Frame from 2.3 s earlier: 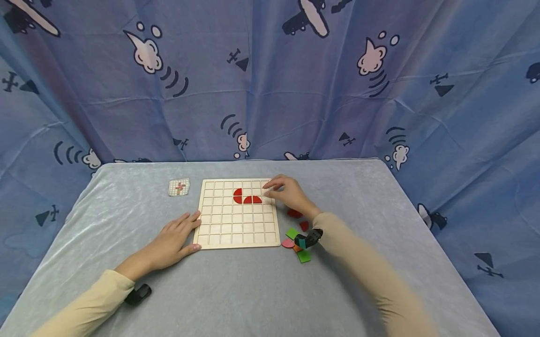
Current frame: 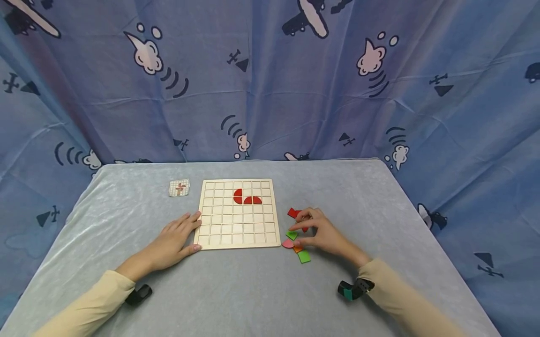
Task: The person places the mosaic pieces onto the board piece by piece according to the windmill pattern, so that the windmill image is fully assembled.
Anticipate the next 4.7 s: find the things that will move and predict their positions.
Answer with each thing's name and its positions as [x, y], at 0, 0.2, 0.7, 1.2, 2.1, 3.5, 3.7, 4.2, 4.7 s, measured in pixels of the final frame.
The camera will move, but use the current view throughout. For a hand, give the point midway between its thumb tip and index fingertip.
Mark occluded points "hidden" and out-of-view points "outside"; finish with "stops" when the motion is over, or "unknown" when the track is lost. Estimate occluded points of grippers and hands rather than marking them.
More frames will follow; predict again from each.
red quarter-circle mosaic piece: [288, 243] [288, 243] [288, 244] [288, 243] [286, 240] [233, 207] [231, 207] stops
right hand: [300, 237] [299, 241] [298, 243] [297, 244] [295, 240] [243, 207] [241, 206] stops

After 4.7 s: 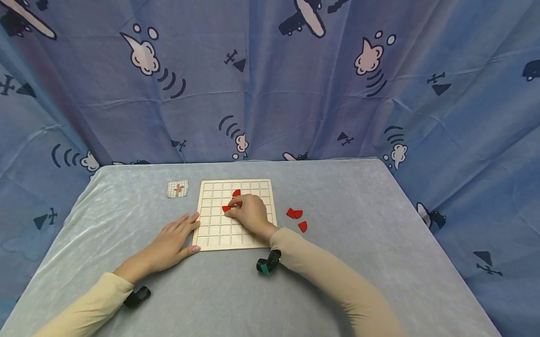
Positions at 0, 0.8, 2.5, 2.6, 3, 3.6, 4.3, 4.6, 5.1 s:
right hand: [236, 209] [237, 208] [302, 207] [302, 208] [300, 212] [301, 213] [299, 215] stops

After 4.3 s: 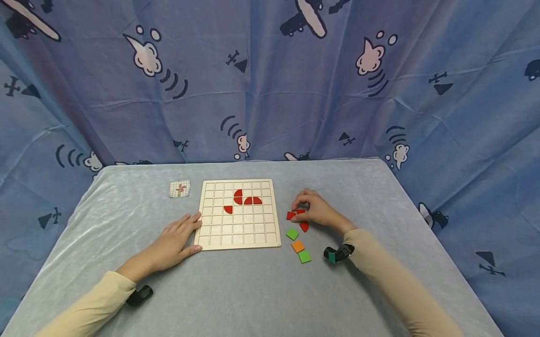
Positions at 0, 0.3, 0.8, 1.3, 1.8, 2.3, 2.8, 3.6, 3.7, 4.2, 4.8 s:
red quarter-circle mosaic piece: [290, 215] [290, 215] [289, 214] [283, 215] [282, 214] [275, 210] [254, 208] [238, 208] stops
right hand: [300, 215] [298, 216] [297, 214] [293, 214] [291, 215] [283, 210] [262, 209] [246, 208] stops

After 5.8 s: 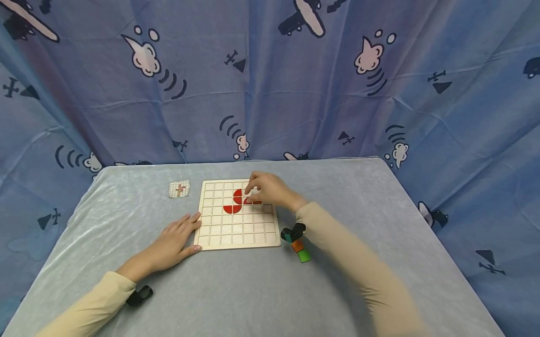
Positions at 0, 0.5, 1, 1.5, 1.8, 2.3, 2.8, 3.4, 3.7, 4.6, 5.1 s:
red quarter-circle mosaic piece: [301, 211] [301, 211] [301, 211] [300, 212] [299, 212] [295, 211] [295, 210] [294, 211] [294, 211] [274, 205] [254, 207]
right hand: [255, 197] [279, 195] [305, 202] [311, 212] [308, 212] [304, 209] [303, 210] [303, 211] [302, 211] [281, 206] [262, 207]

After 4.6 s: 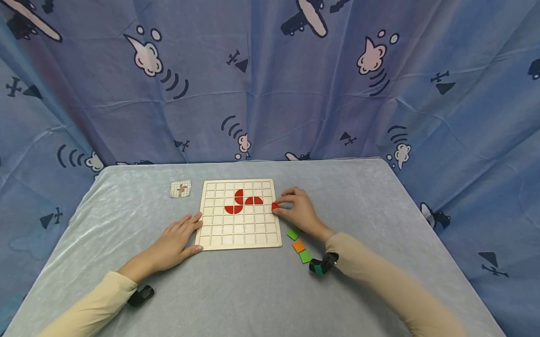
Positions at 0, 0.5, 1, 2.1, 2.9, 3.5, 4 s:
red quarter-circle mosaic piece: [275, 206] [255, 207] [249, 208] stops
right hand: [283, 207] [263, 207] [256, 207] [256, 208] [256, 208] [257, 208] [266, 205]

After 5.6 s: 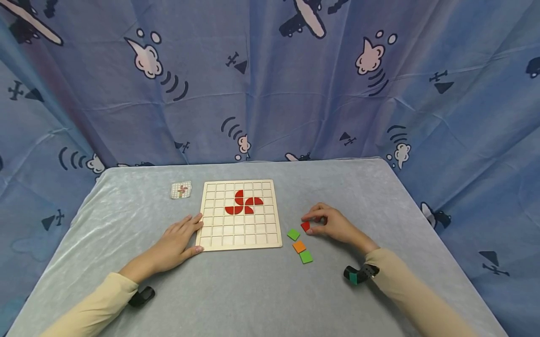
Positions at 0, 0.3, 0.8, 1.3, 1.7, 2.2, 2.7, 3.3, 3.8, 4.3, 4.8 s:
red quarter-circle mosaic piece: [305, 226] [305, 226] [305, 226] [304, 224] [301, 222] [297, 220] [281, 218] [257, 217] [250, 217] stops
right hand: [313, 225] [312, 226] [311, 227] [311, 226] [308, 224] [303, 222] [287, 221] [263, 219] [256, 218] stops

